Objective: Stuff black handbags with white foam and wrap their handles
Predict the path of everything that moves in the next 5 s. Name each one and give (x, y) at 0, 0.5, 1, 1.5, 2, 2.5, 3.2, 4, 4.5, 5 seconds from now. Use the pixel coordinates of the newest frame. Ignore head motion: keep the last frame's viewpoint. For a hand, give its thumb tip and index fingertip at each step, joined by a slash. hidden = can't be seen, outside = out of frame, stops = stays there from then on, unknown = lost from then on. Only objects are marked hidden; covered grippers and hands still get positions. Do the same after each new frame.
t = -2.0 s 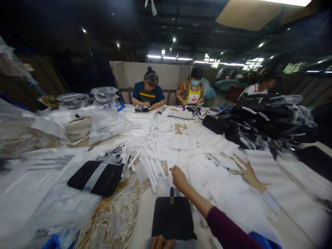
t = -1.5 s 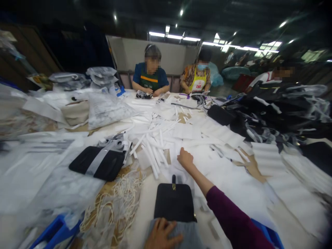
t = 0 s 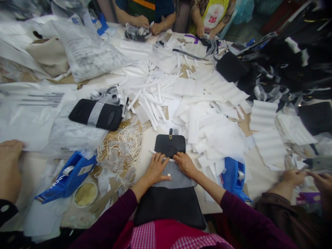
black handbag: (170, 187) (169, 186) (170, 186) (169, 185) (168, 187) (168, 186) (168, 190) (168, 187) (171, 176) (171, 181)
white foam stick: (166, 157) (163, 156) (164, 155) (165, 157) (168, 159) (171, 158) (172, 159) (173, 158) stops
left hand: (172, 181)/(169, 159) (172, 181)/(168, 159) (173, 180)/(166, 157) (173, 180)/(166, 155) (172, 179)/(170, 158) (172, 179)/(171, 161) (172, 178)/(171, 160) (171, 176)/(172, 160) stops
right hand: (176, 160)/(175, 161) (178, 158)/(174, 158) (179, 156)/(172, 156) (171, 162)/(172, 159) (174, 161)/(173, 159) (176, 142)/(174, 136) (174, 150)/(172, 145) (203, 188)/(196, 163) (249, 114)/(246, 116) (241, 114)/(250, 105)

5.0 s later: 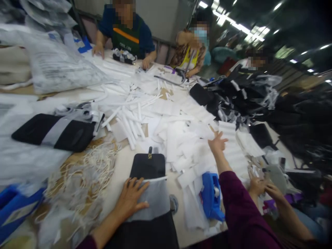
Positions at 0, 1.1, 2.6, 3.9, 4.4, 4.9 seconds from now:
black handbag: (147, 214) (142, 238) (143, 247) (146, 238) (145, 241) (142, 247)
left hand: (146, 206)/(149, 185) (148, 212)/(147, 191) (131, 237)/(136, 235) (131, 217)/(142, 210) (133, 235)/(138, 236) (133, 240)/(137, 239)
right hand: (209, 135)/(215, 128) (153, 199)/(148, 192) (141, 224)/(147, 218) (145, 209)/(143, 205) (145, 212)/(144, 211) (146, 220)/(145, 221)

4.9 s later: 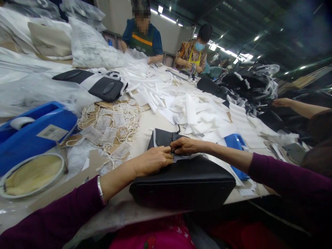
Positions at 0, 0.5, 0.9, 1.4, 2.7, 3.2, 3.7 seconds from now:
black handbag: (180, 175) (180, 176) (179, 179) (178, 175) (198, 171) (185, 192) (177, 179)
left hand: (170, 164)/(173, 168) (169, 166)/(167, 167) (168, 150)/(178, 141) (171, 158)/(180, 158) unknown
right hand: (180, 154)/(179, 154) (178, 156)/(174, 158) (176, 158)/(170, 159) (234, 161)/(230, 155) (196, 175)/(172, 144) (191, 202)/(168, 169) (181, 196)/(177, 165)

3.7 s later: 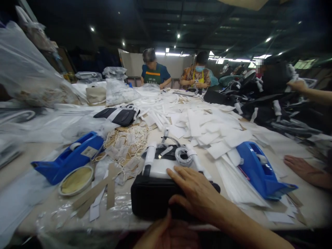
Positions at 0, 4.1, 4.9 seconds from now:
black handbag: (171, 187) (175, 174) (174, 175)
left hand: (172, 213)/(182, 218) (152, 139)/(150, 138) (153, 164)/(152, 168)
right hand: (171, 201)/(168, 172) (186, 142)/(186, 143) (188, 145)/(186, 141)

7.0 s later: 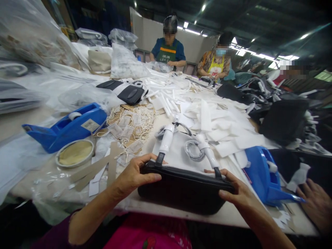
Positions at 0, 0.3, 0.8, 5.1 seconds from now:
black handbag: (184, 180) (180, 175) (178, 177) (199, 179)
white foam sheet: (181, 154) (176, 149) (173, 145) (196, 148)
left hand: (162, 178)/(162, 166) (159, 175)/(160, 164) (162, 180)/(162, 167) (215, 184)/(224, 161)
right hand: (218, 189)/(214, 175) (206, 170)/(215, 166) (186, 167)/(167, 168) (220, 173)/(212, 169)

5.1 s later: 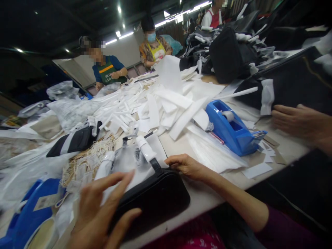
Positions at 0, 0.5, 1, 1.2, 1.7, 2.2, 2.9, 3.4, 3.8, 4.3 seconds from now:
black handbag: (145, 196) (136, 191) (132, 195) (129, 197) (121, 207) (125, 207) (126, 205) (131, 203) (139, 197) (141, 206)
white foam sheet: (130, 165) (130, 168) (123, 171) (121, 171) (115, 179) (115, 185) (117, 183) (124, 177) (127, 167) (125, 172)
left hand: (130, 209)/(126, 178) (170, 189)/(177, 175) (172, 186)/(176, 174) (172, 187)/(174, 171) (167, 186)/(167, 170) (61, 238)/(81, 198) (91, 235)/(101, 211) (96, 211)/(101, 213) (112, 191)/(111, 198) (110, 204)/(105, 196)
right hand: (172, 168)/(162, 169) (168, 162)/(162, 162) (168, 161)/(161, 158) (172, 170)/(161, 159) (166, 166)/(159, 164) (162, 198)/(160, 169) (157, 196)/(160, 171) (160, 180)/(169, 176) (158, 172)/(168, 174) (159, 181)/(171, 177)

